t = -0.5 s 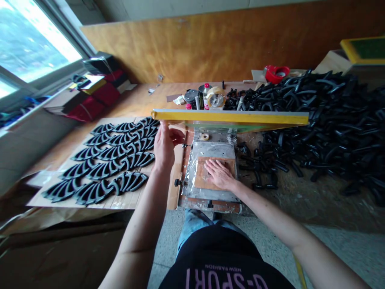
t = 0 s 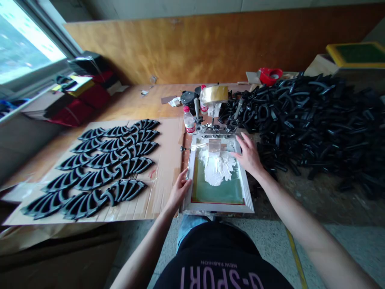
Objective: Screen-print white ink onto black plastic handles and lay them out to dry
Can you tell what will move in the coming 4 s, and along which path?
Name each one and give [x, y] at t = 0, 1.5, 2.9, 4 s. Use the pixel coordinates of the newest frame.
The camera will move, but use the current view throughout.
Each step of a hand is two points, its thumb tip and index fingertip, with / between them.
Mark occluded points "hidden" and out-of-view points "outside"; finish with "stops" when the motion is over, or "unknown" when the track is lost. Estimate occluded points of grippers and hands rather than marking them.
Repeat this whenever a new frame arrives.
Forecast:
screen printing frame: [218, 173] [238, 127] [234, 143] [216, 173]
small squeegee: [214, 146] [214, 146] [214, 146] [217, 177]
left hand: [190, 179]/[188, 171] [171, 130]/[182, 131] [171, 134]/[186, 141] [192, 177]/[190, 172]
right hand: [234, 152]/[234, 141] [231, 158]/[234, 159] [224, 176]/[218, 171] [223, 175]/[219, 178]

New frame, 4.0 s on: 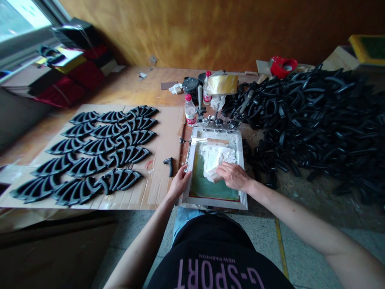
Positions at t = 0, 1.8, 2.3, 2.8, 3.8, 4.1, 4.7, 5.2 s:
screen printing frame: [215, 169] [244, 124] [244, 124] [218, 171] [216, 167] [221, 169] [236, 124] [236, 124]
small squeegee: [217, 173] [220, 106] [220, 106] [220, 106] [219, 169] [218, 132] [218, 132] hidden
black plastic handle: hidden hidden [220, 165] hidden hidden hidden [205, 172] [157, 174]
left hand: [190, 171]/[189, 166] [167, 166]/[169, 175] [174, 137]/[179, 142] [185, 165]/[186, 159] [192, 172]/[188, 165] [180, 157]/[187, 158] [208, 172]/[214, 178] [163, 173]/[164, 183]
right hand: [224, 173]/[219, 175] [256, 163]/[252, 158] [226, 165]/[222, 163] [248, 147]/[243, 141] [219, 169]/[214, 169] [238, 131]/[238, 121] [212, 174]/[214, 175] [256, 172]/[255, 163]

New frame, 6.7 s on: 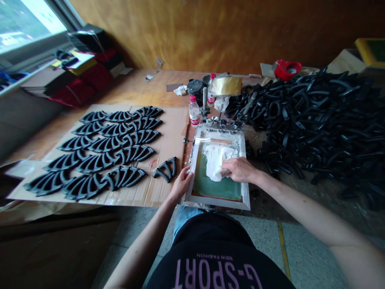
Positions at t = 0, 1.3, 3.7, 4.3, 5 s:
screen printing frame: [219, 168] [237, 120] [225, 165] [218, 167] [219, 167]
small squeegee: [224, 170] hidden [219, 131] [217, 155] [221, 164]
black plastic handle: hidden [197, 180] [157, 181] stops
left hand: [193, 173]/[191, 167] [205, 178]/[211, 182] [181, 159]/[188, 162] [193, 174]/[191, 167] [193, 173]/[190, 167]
right hand: [228, 171]/[224, 174] [213, 176]/[214, 179] [250, 154]/[249, 153] [221, 159]/[219, 160] [220, 166]/[216, 163]

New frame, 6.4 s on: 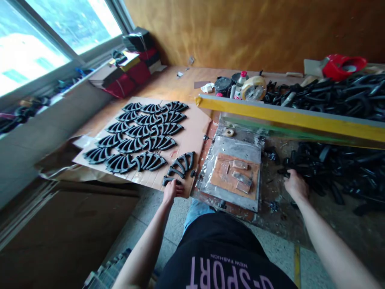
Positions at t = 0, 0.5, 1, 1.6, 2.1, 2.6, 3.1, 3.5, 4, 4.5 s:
black plastic handle: [192, 158] [192, 158] [185, 155] [185, 150] [185, 149] [186, 149] [191, 129] [206, 106] stops
black plastic handle: [186, 161] [186, 161] [181, 158] [181, 153] [181, 152] [182, 153] [186, 131] [202, 105] stops
black plastic handle: [181, 165] [181, 165] [176, 164] [177, 158] [176, 157] [177, 158] [181, 135] [197, 106] stops
black plastic handle: [176, 169] [176, 169] [171, 168] [172, 166] [173, 166] [173, 165] [176, 139] [191, 107] stops
black plastic handle: [170, 180] [171, 178] [169, 177] [169, 175] [169, 174] [170, 174] [172, 145] [186, 108] [187, 107] [189, 109]
black plastic handle: [285, 173] [234, 170] [238, 170] stops
left hand: [176, 178]/[180, 183] [179, 178]/[179, 182] [178, 177]/[178, 175] [176, 172]/[180, 170] [177, 170]/[181, 169] [180, 171]/[180, 169] [181, 155]/[177, 149] [188, 159]/[186, 149] [191, 161]/[190, 151] [189, 158]/[190, 154]
right hand: [287, 177]/[289, 172] [241, 173]/[234, 171] [185, 173]/[182, 167] [180, 171]/[180, 166] [181, 168]/[181, 166] [182, 169]/[181, 166] [178, 147]/[181, 141] [188, 113]/[195, 111] [187, 111]/[193, 107] [182, 152]/[182, 147]

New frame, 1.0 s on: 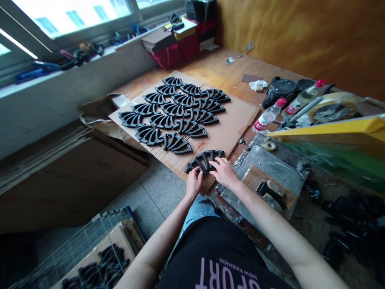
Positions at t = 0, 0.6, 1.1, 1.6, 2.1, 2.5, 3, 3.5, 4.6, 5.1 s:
screen printing frame: [337, 149] [337, 149] [337, 149] [337, 149] [337, 149] [337, 149] [337, 149] [337, 149] [256, 187] [257, 186]
small squeegee: hidden hidden hidden hidden hidden hidden hidden [331, 144] [289, 166] [278, 207]
black plastic handle: [219, 154] [218, 148] [217, 145] [218, 146] [230, 127] [254, 106] [250, 105] stops
black plastic handle: [213, 156] [212, 149] [211, 147] [211, 148] [224, 127] [249, 104] [246, 103] stops
black plastic handle: [206, 159] [205, 152] [205, 151] [205, 151] [218, 129] [243, 103] [241, 101] stops
black plastic handle: [200, 162] [199, 158] [199, 158] [200, 158] [211, 132] [237, 103] stops
black plastic handle: [192, 168] [193, 166] [194, 166] [195, 166] [205, 137] [230, 102] stops
left hand: [201, 172]/[200, 169] [202, 166]/[204, 166] [204, 166]/[205, 164] [206, 167]/[205, 164] [212, 152]/[209, 143] [215, 156]/[217, 146] [216, 159]/[220, 149] [217, 157]/[218, 152] [248, 180]/[242, 167] [244, 179]/[240, 169]
right hand: [212, 172]/[210, 164] [205, 166]/[205, 160] [207, 164]/[207, 161] [207, 165]/[206, 161] [211, 141]/[215, 136] [231, 107]/[238, 108] [228, 104]/[236, 103] [216, 149]/[216, 144] [298, 176]/[307, 163] [281, 209]/[278, 211]

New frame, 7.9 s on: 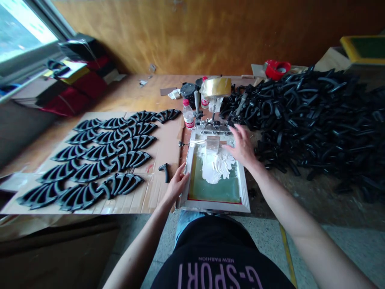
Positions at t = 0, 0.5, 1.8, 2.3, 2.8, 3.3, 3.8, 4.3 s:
screen printing frame: [215, 170] [214, 170] [230, 130] [230, 130] [243, 126] [215, 170] stops
small squeegee: [212, 144] [218, 178] [214, 110] [214, 110] [214, 110] [213, 145] [217, 171] [214, 140]
black plastic handle: hidden hidden [200, 177] [157, 173] stops
black plastic handle: hidden hidden hidden [267, 167] [214, 170] hidden hidden hidden
left hand: [189, 173]/[185, 165] [189, 174]/[188, 169] [205, 174]/[210, 181] [164, 173]/[164, 182] [165, 125]/[179, 128] [189, 174]/[185, 165] [188, 173]/[187, 168] [184, 168]/[185, 163]
right hand: [227, 145]/[228, 134] [219, 176]/[218, 179] [211, 178]/[212, 179] [261, 174]/[264, 171] [218, 172]/[212, 170] [220, 148]/[220, 138] [219, 175]/[216, 178] [214, 146]/[213, 132]

